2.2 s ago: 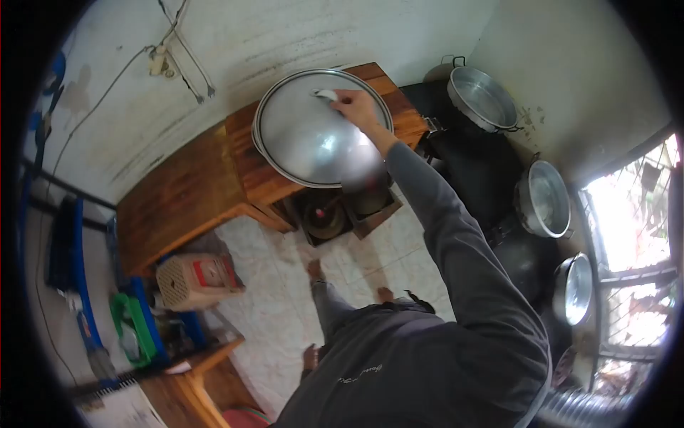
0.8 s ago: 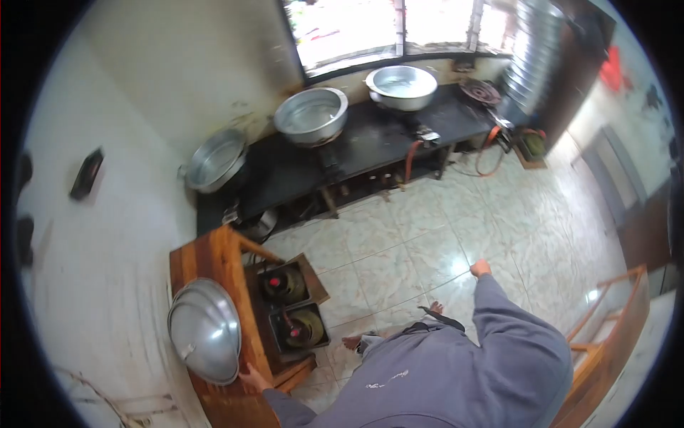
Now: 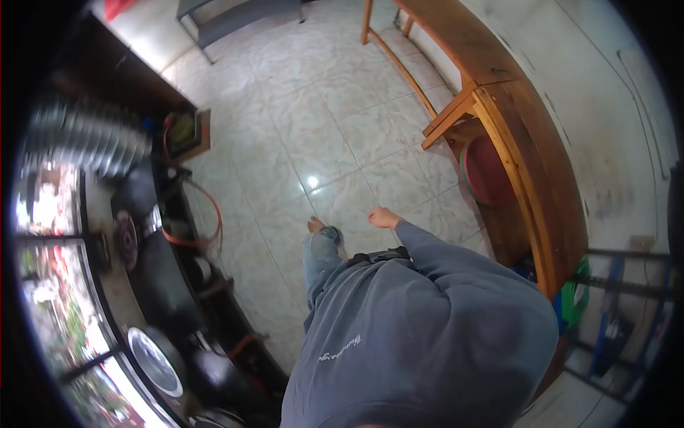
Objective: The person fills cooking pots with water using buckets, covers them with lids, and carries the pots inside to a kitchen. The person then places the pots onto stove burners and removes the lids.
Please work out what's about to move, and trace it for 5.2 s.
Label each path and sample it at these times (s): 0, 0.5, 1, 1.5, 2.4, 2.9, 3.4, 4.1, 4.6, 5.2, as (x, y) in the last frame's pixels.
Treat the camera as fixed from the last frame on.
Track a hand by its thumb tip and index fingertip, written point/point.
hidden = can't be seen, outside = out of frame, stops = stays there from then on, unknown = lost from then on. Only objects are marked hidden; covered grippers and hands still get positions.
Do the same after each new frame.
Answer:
left hand: (299, 358)/(292, 355) (171, 86)/(173, 81) (175, 176)/(175, 181) (170, 31)/(170, 31) (125, 73)/(126, 75) (89, 118)/(90, 121) (98, 132)/(100, 131) (56, 194)/(57, 195) (63, 193)/(65, 194) (47, 186)/(48, 188)
right hand: (369, 219)/(369, 219) (351, 155)/(352, 161) (252, 35)/(253, 37) (207, 18)/(208, 19) (157, 44)/(159, 45) (131, 69)/(133, 70) (50, 106)/(47, 117) unknown

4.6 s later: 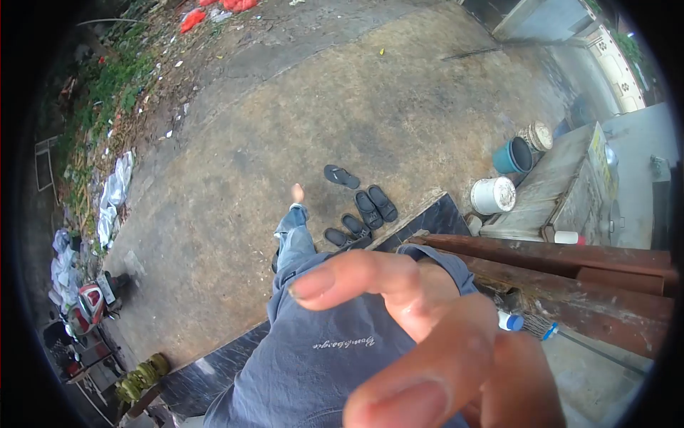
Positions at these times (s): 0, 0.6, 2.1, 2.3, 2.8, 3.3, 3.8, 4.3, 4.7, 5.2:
left hand: (275, 301)/(276, 301) (284, 27)/(282, 29) (507, 42)/(505, 43) (507, 44)/(503, 46) (543, 52)/(540, 52) (561, 60)/(558, 61) (561, 61)/(559, 62) (585, 66)/(583, 67) (583, 74)/(580, 74) (588, 78)/(586, 77)
right hand: outside outside (527, 95)/(526, 96) (561, 89)/(560, 91) (564, 94)/(562, 95) (574, 98)/(573, 98) (591, 97)/(590, 99) (596, 103)/(594, 105) (607, 117)/(607, 120) (613, 128)/(615, 133)

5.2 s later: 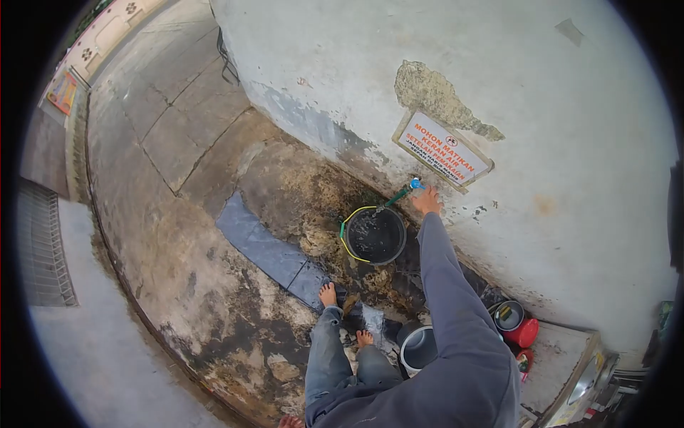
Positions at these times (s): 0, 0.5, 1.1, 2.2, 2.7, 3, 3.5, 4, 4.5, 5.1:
black bucket with yellow handle: (375, 235) (375, 235) (375, 235) (382, 235) (349, 245) (319, 257) (289, 277) (283, 284) (281, 286) (273, 289)
grey plastic bucket: (419, 349) (419, 349) (419, 349) (430, 325) (408, 274) (389, 251) (368, 210) (367, 217) stops
left hand: (292, 406)/(291, 406) (246, 378)/(243, 376) (336, 255)/(335, 250) (386, 225)/(379, 232) (351, 241)/(341, 245) (316, 262)/(306, 264) (283, 291)/(278, 295) (278, 301)/(275, 298) (281, 306)/(276, 298) (264, 322)/(254, 303)
right hand: (412, 196)/(430, 185) (409, 189)/(421, 182) (419, 312)/(420, 306) (448, 335)/(448, 342) (420, 293)/(417, 298) (400, 262)/(397, 267) (378, 228)/(379, 230) (395, 207)/(413, 206) (427, 189)/(432, 188) (258, 292)/(260, 297)

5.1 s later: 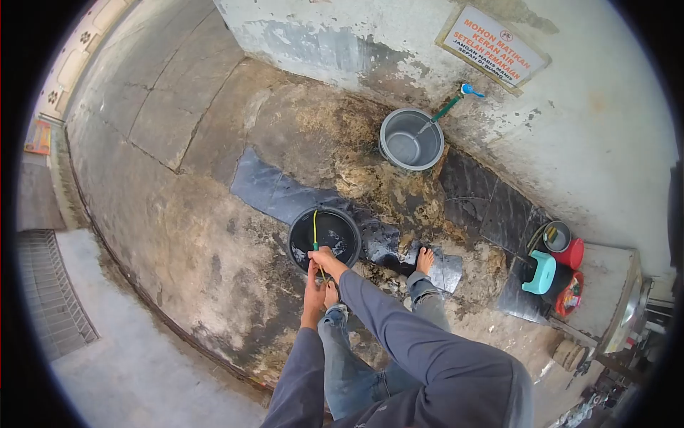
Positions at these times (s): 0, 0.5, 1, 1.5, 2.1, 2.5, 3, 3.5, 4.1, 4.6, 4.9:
black bucket with yellow handle: (324, 242) (343, 268) (432, 362) (466, 427) outside outside (537, 417) (569, 402) (615, 384) (636, 356) (642, 340)
left hand: (325, 286)/(308, 264) (245, 404)/(239, 392) (303, 375)/(298, 357) (429, 399)/(427, 392) (597, 347)/(598, 343) (576, 381)/(573, 378) (597, 388)/(596, 388) (606, 378)/(604, 378) (612, 370)/(608, 370) (634, 341)/(631, 343) (640, 326)/(638, 329)
right hand: (307, 249)/(311, 256) (348, 272)/(346, 278) (432, 365)/(426, 365) outside outside outside (532, 424)/(532, 427) (566, 408)/(567, 409) (615, 392)/(614, 395) unknown

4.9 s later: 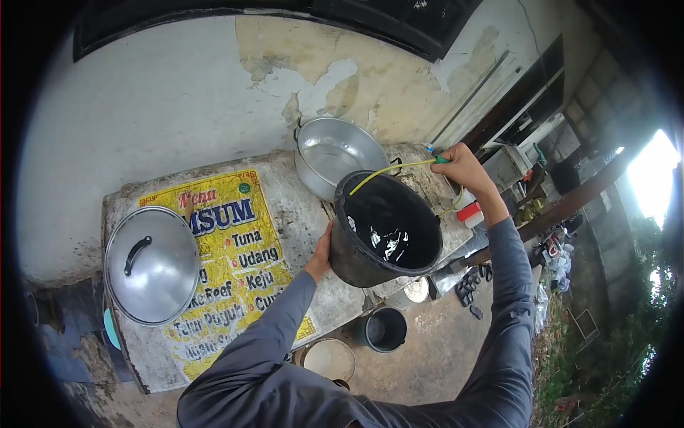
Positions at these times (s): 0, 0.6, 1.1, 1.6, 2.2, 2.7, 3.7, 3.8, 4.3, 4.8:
black bucket with yellow handle: (385, 231) (373, 210) (369, 208) (372, 206) (368, 179) (356, 164) (366, 159) (366, 165) (266, 325) outside
left hand: (331, 221)/(348, 226) (324, 211)/(342, 215) (322, 210)/(344, 215) (328, 210)/(349, 219) (334, 204)/(358, 221) (335, 195)/(362, 209) (341, 204)/(367, 223) (328, 211)/(348, 223) (203, 424)/(197, 397) unknown
right hand: (434, 168)/(443, 173) (408, 128)/(415, 132) (396, 118)/(404, 122) (392, 116)/(401, 118) (377, 113)/(388, 111) (374, 100)/(381, 102) (360, 90)/(365, 89) (378, 96)/(380, 96) outside unknown

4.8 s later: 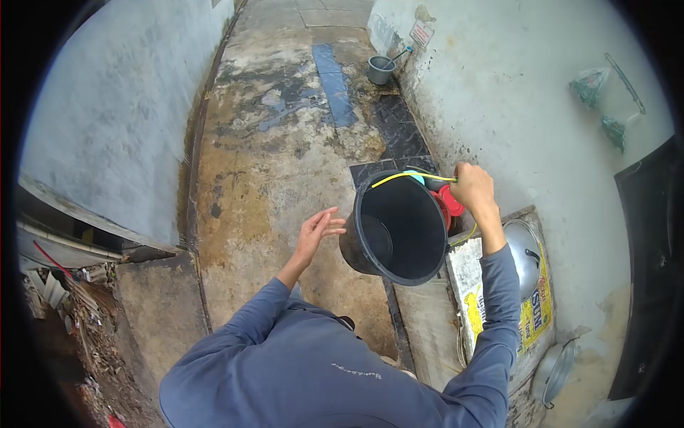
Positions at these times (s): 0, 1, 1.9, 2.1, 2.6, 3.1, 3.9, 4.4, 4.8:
black bucket with yellow handle: (395, 228) hidden (365, 152) stops
domed aluminium lid with black handle: (523, 260) (523, 260) (523, 260) (523, 260) (523, 260) (516, 262) (523, 370) outside outside

